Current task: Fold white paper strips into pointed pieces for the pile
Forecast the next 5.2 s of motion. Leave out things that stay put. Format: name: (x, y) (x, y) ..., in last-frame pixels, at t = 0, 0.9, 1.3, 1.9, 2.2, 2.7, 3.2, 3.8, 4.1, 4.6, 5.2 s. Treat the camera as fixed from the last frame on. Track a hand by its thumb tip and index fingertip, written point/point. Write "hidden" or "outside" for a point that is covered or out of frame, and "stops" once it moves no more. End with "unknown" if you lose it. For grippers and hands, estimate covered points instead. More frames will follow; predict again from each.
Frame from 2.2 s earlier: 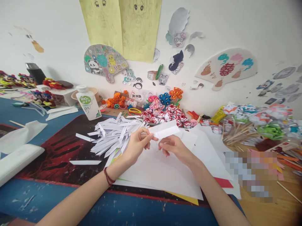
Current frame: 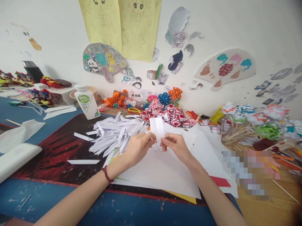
creased white paper strip: (157, 132) (160, 133) (161, 134) (162, 135) (162, 134) (163, 134) (162, 134) (162, 134) (164, 134) stops
left hand: (154, 141)/(155, 142) (155, 141)/(155, 143) (155, 142)/(155, 144) (155, 142)/(155, 144) (155, 141)/(156, 143) (157, 139)/(155, 141) (158, 140)/(154, 145) (160, 141)/(155, 147) (160, 142)/(157, 147) (158, 140)/(155, 148) (159, 142)/(156, 150)
right hand: (162, 139)/(162, 145) (159, 144)/(157, 145) (158, 146)/(157, 147) (158, 146)/(157, 148) (158, 145)/(157, 146) (159, 145)/(158, 146) (159, 146)/(157, 147) (160, 145)/(158, 146) stops

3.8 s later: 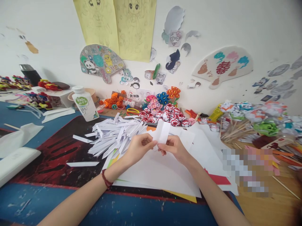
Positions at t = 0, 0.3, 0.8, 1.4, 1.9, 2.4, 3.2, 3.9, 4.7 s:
creased white paper strip: (161, 134) (162, 134) (162, 134) (164, 133) (164, 133) (164, 133) (162, 136) (155, 148) (155, 148)
left hand: (158, 141)/(154, 147) (158, 142)/(156, 147) (157, 140)/(154, 148) (158, 142)/(155, 150) (159, 144)/(155, 151) (158, 144)/(155, 150) (155, 141)/(155, 151) (150, 140)/(150, 142) (151, 140)/(153, 140)
right hand: (159, 145)/(157, 146) (160, 145)/(158, 146) (159, 144)/(158, 146) (160, 144)/(160, 146) (159, 143)/(160, 146) (159, 142)/(159, 145) (159, 138)/(158, 144) (154, 145)/(155, 150) (155, 143)/(154, 145)

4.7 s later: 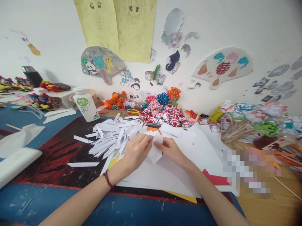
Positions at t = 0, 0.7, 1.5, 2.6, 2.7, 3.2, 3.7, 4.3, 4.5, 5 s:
creased white paper strip: (155, 148) (158, 144) (160, 143) (161, 143) (161, 143) (160, 143) (161, 143) (160, 145) (160, 145) (160, 148)
right hand: (155, 143)/(154, 146) (157, 139)/(159, 146) (159, 140)/(166, 148) (159, 142)/(162, 148) (159, 142)/(162, 149) (158, 142)/(158, 147) (159, 142)/(161, 148) (157, 143)/(159, 149) (157, 143)/(159, 149) (157, 144)/(157, 148)

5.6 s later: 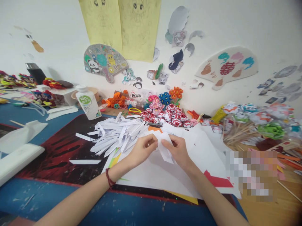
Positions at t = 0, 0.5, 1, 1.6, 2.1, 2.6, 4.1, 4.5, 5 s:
creased white paper strip: (165, 146) (163, 148) (162, 130) (158, 132) (157, 132) (161, 131) (159, 131) stops
left hand: (158, 143)/(158, 148) (158, 140)/(157, 142) (154, 134)/(151, 135) (160, 143)/(160, 145) (160, 144)/(162, 146) (154, 144)/(160, 141) (155, 140)/(156, 140) (155, 139)/(155, 141) (153, 139)/(153, 138)
right hand: (162, 140)/(163, 145) (160, 143)/(159, 147) (161, 139)/(160, 141) (164, 137)/(165, 142) (162, 138)/(162, 145) (163, 137)/(166, 143) (161, 140)/(164, 147) (160, 142)/(159, 145) (161, 140)/(165, 135)

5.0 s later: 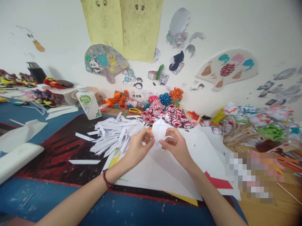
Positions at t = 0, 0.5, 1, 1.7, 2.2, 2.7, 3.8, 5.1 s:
left hand: (153, 140)/(153, 138) (155, 141)/(158, 140) (158, 142)/(158, 145) (158, 142)/(157, 146) (158, 142)/(157, 145) (154, 137)/(152, 133) (157, 142)/(157, 144) (158, 142)/(158, 145)
right hand: (161, 141)/(165, 135) (164, 137)/(163, 143) (163, 139)/(161, 145) (162, 140)/(161, 147) (160, 144)/(159, 149) (161, 143)/(160, 148) (160, 143)/(158, 147) (161, 141)/(157, 147)

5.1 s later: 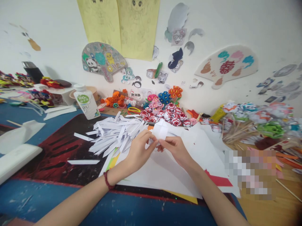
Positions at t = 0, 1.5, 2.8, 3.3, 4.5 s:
left hand: (157, 141)/(157, 144) (156, 141)/(148, 145) (157, 143)/(155, 148) (157, 142)/(152, 148) (157, 141)/(155, 144)
right hand: (160, 140)/(157, 146) (158, 143)/(159, 148) (158, 146)/(159, 150) (160, 145)/(162, 150) (163, 141)/(163, 145)

